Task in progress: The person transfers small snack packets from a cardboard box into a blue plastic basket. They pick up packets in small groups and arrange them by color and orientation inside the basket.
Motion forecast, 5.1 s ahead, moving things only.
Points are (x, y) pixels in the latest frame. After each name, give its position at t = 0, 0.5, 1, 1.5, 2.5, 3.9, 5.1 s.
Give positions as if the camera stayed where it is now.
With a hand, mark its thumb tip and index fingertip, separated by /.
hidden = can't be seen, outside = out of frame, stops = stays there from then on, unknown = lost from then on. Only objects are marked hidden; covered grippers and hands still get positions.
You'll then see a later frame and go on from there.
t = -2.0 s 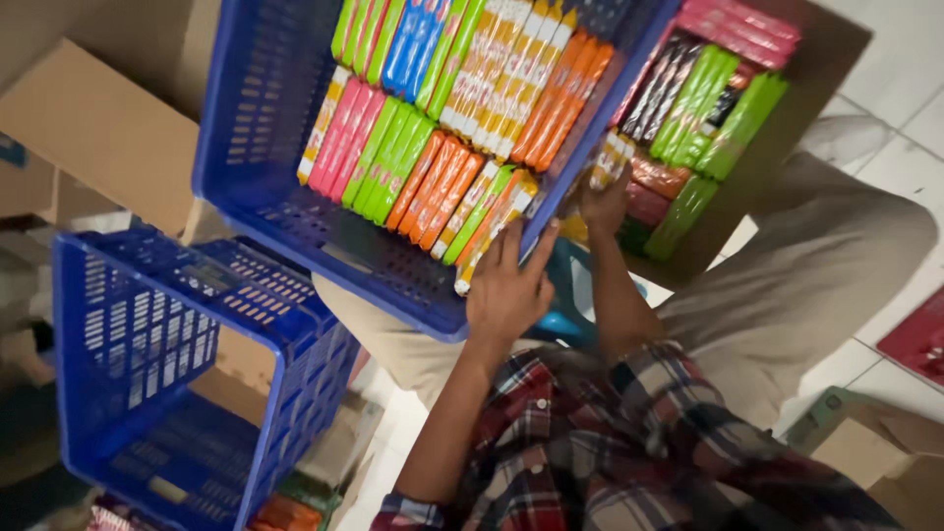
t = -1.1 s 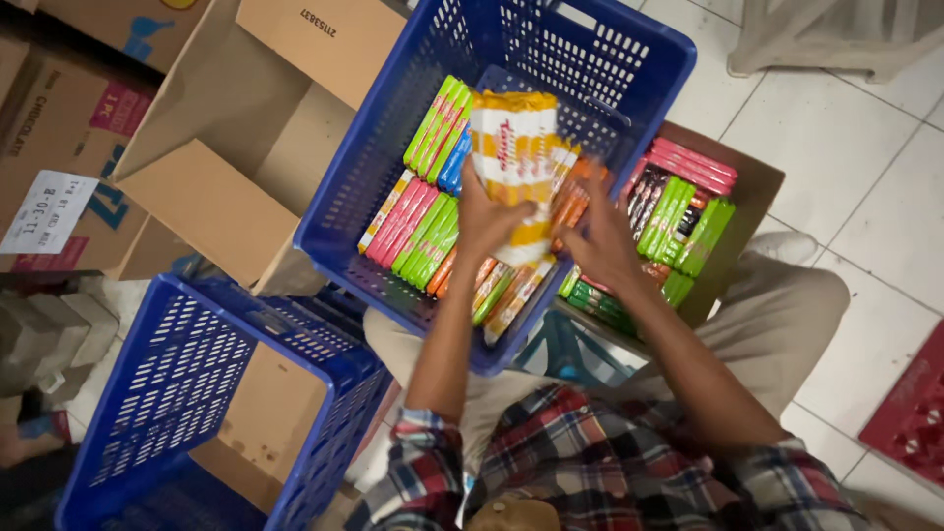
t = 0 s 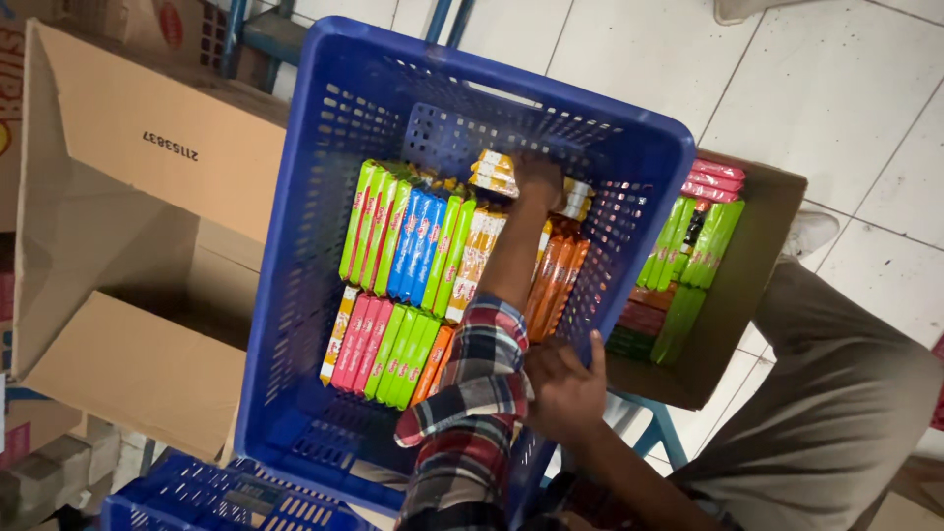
bundle of dark brown wafer packets: (640, 239) (640, 239) (640, 239) (640, 239) (640, 239) (658, 325) (441, 122)
blue plastic basket of snack packets: (460, 273) (461, 291) (466, 359) (461, 402) (473, 310) (464, 392) (444, 279)
left hand: (563, 210)/(551, 180) (593, 216)/(582, 196) (567, 390)/(554, 355) (576, 455)/(589, 430) (591, 454)/(593, 420) (588, 471)/(594, 444) (455, 118)/(469, 102)
right hand: (506, 397)/(526, 362) (528, 395)/(526, 366) (555, 364)/(553, 341) (623, 349)/(643, 336) (631, 285)/(665, 242) (681, 354)/(681, 322) (519, 326)/(544, 316)

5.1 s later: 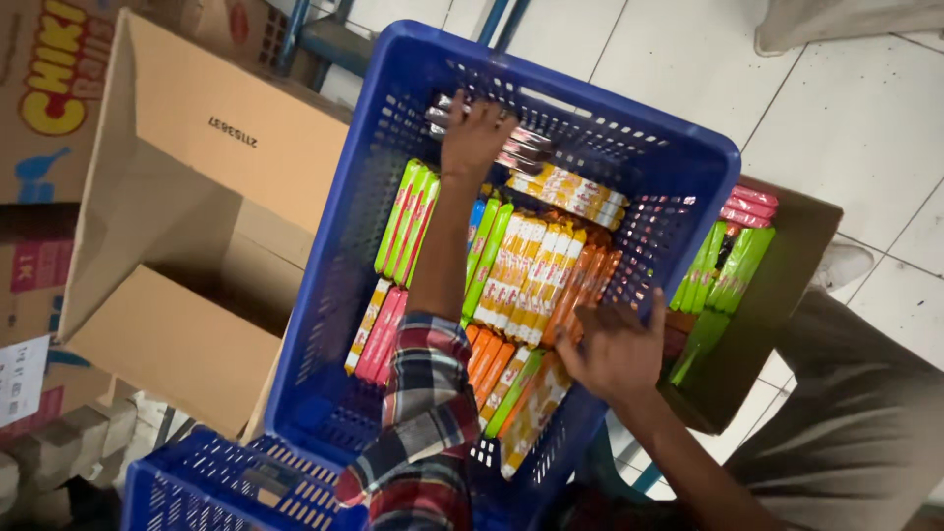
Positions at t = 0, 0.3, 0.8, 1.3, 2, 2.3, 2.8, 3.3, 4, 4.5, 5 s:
bundle of dark brown wafer packets: (491, 134) (491, 140) (504, 139) (506, 133) (503, 134) (503, 134) (499, 133) (517, 148) (531, 141) stops
blue plastic basket of snack packets: (494, 280) (499, 265) (500, 263) (511, 262) (504, 265) (506, 267) (512, 267) (510, 269) stops
left hand: (507, 131)/(521, 117) (496, 140)/(502, 117) (506, 163)/(514, 128) (503, 151)/(504, 132) (599, 196)/(590, 186) (590, 188)/(591, 191) (541, 157)/(561, 144) (585, 169)/(591, 162) (617, 186)/(618, 187) (599, 195)/(589, 195) (537, 180)/(539, 161)

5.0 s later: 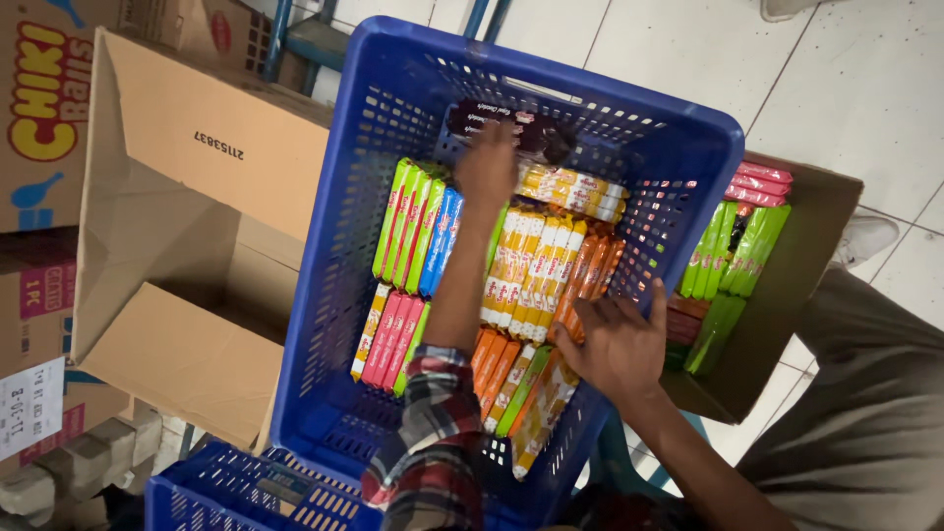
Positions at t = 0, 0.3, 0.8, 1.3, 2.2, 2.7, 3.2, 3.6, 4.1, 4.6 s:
bundle of dark brown wafer packets: (512, 133) (509, 132) (507, 146) (526, 147) (520, 138) (520, 135) (516, 136) (519, 136) (523, 146) (523, 146)
blue plastic basket of snack packets: (496, 273) (499, 270) (501, 274) (499, 270) (492, 273) (490, 273) (489, 275) (491, 273) (490, 283) (499, 319)
left hand: (528, 174)/(529, 153) (522, 161)/(527, 102) (520, 175)/(536, 133) (584, 157)/(593, 144) (582, 179)/(571, 131) (579, 151)/(558, 117) (580, 150)/(547, 129) (513, 131)/(482, 110) (563, 165)/(542, 134) (667, 378)/(633, 326)
right hand: (562, 328)/(581, 310) (563, 325)/(581, 306) (565, 327)/(584, 307) (565, 328)/(584, 309) (565, 326)/(583, 308) (565, 325)/(583, 309) (565, 329)/(582, 311) (563, 335)/(581, 316) (566, 329)/(583, 317) (638, 319)/(650, 293)

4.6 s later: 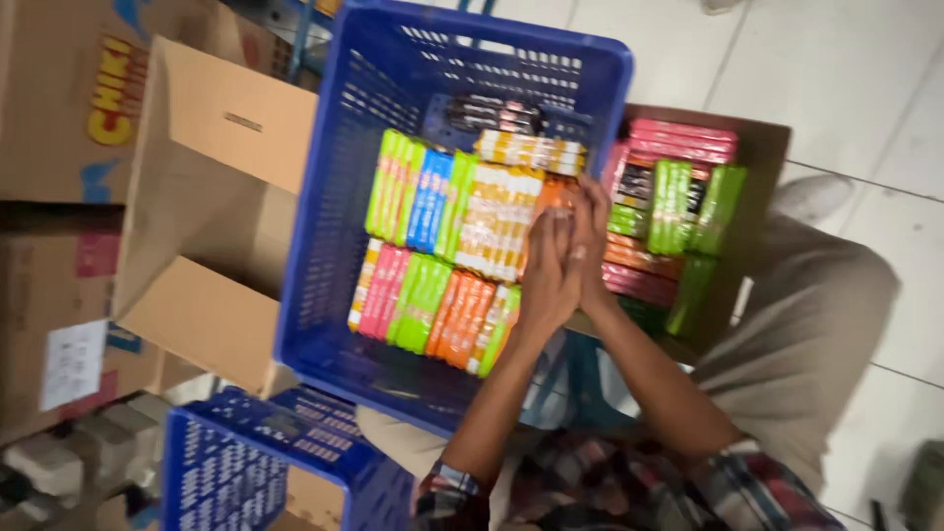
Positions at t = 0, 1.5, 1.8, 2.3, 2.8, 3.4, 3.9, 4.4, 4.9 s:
bundle of lime green wafer packets: (670, 207) (631, 260) (493, 222) (398, 79) (403, 95) stops
blue plastic basket of snack packets: (450, 221) (432, 264) (411, 269) (419, 223) (431, 206) (424, 221) (441, 212) (447, 195) (446, 213)
left hand: (582, 249)/(552, 211) (572, 294)/(559, 242) (480, 248)/(430, 164) (412, 99)/(357, 77) (416, 109)/(373, 83) (571, 180)/(557, 145) (588, 228)/(588, 180) (582, 240)/(585, 196) (588, 223)/(590, 182)
right hand: (566, 218)/(573, 194) (662, 319)/(674, 223) (533, 272)/(538, 188) (507, 248)/(523, 225) (514, 246)/(532, 228) (541, 231)/(536, 199) (637, 193)/(661, 168) (649, 171)/(657, 127) (662, 179)/(676, 126)

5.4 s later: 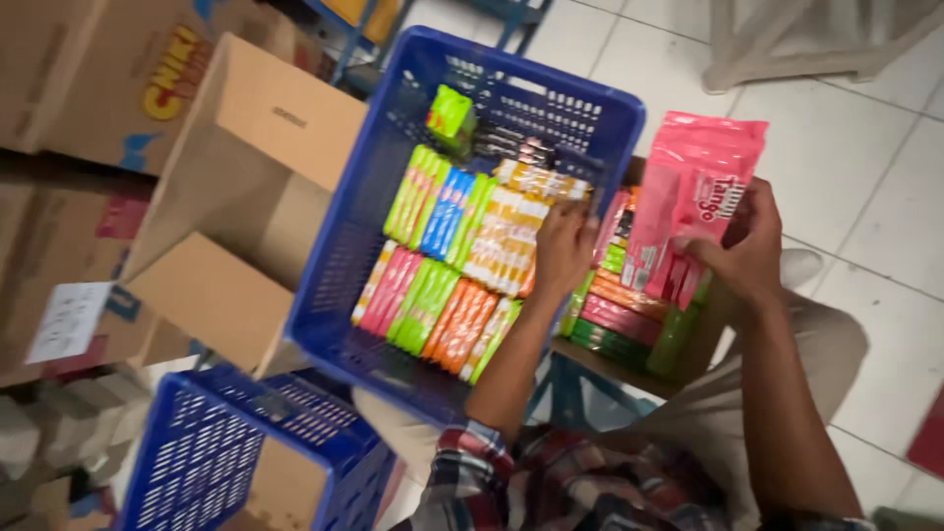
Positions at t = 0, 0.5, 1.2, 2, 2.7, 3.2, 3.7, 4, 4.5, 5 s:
bundle of pink wafer packets: (693, 207) (484, 208) (476, 138) (489, 108) (489, 111) (482, 121) (482, 138) (474, 138) (466, 157) (466, 157)
blue plastic basket of snack packets: (465, 233) (455, 247) (471, 219) (475, 206) (477, 207) (480, 208) (482, 218) (484, 217) (469, 228) (450, 247)
left hand: (597, 223)/(589, 202) (489, 211)/(449, 161) (497, 155)/(479, 116) (507, 119)/(490, 85) (516, 117)/(492, 86) (506, 123)/(483, 102) (507, 134)/(485, 110) (502, 142)/(477, 108) (567, 314)/(549, 268) (552, 357)/(542, 311)
right hand: (675, 254)/(723, 194) (494, 260)/(513, 190) (522, 253)/(541, 239) (528, 243)/(545, 234) (533, 246)/(547, 234) (533, 246)/(547, 238) (534, 257)/(551, 246) (537, 257)/(551, 243) (555, 244)/(568, 213) (577, 325)/(584, 305)

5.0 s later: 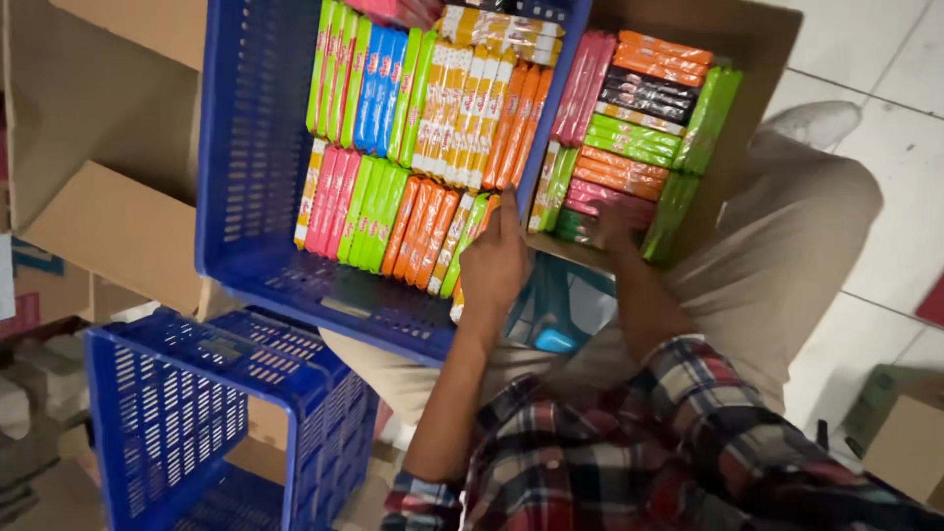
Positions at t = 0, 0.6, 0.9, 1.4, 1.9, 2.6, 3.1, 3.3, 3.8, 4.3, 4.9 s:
single yellow-and-white Tango wafer packet: (544, 186) (563, 184) (577, 190) (515, 204) (459, 236) (472, 246) (470, 272) (470, 272) (470, 272) (470, 272) hidden
second bundle of pink wafer packets: (584, 89) (584, 89) (584, 89) (584, 89) (584, 89) (584, 89) (584, 89) (584, 89) (618, 93) (604, 118) (571, 189)
blue plastic basket of snack packets: (383, 125) (393, 120) (387, 126) (391, 156) (391, 156) (391, 156) (384, 138) (395, 113) (404, 97) (392, 113) (362, 179)
left hand: (528, 248)/(509, 194) (521, 233)/(518, 190) (536, 236)/(516, 190) (496, 254)/(466, 206) (461, 270)/(441, 248) (476, 285)/(463, 253) (515, 266)/(513, 219) (515, 270)/(516, 224) (517, 278)/(517, 235) (520, 281)/(513, 227) (507, 289)/(471, 220)
right hand: (562, 209)/(570, 184) (544, 200)/(548, 196) (580, 191)/(577, 177) (543, 261)/(561, 210) (568, 275)/(577, 244) (565, 282)/(566, 263) (562, 208)/(578, 187) (568, 156)/(580, 125) (602, 98)/(628, 98) (607, 128)/(618, 136) (586, 246)/(583, 205)

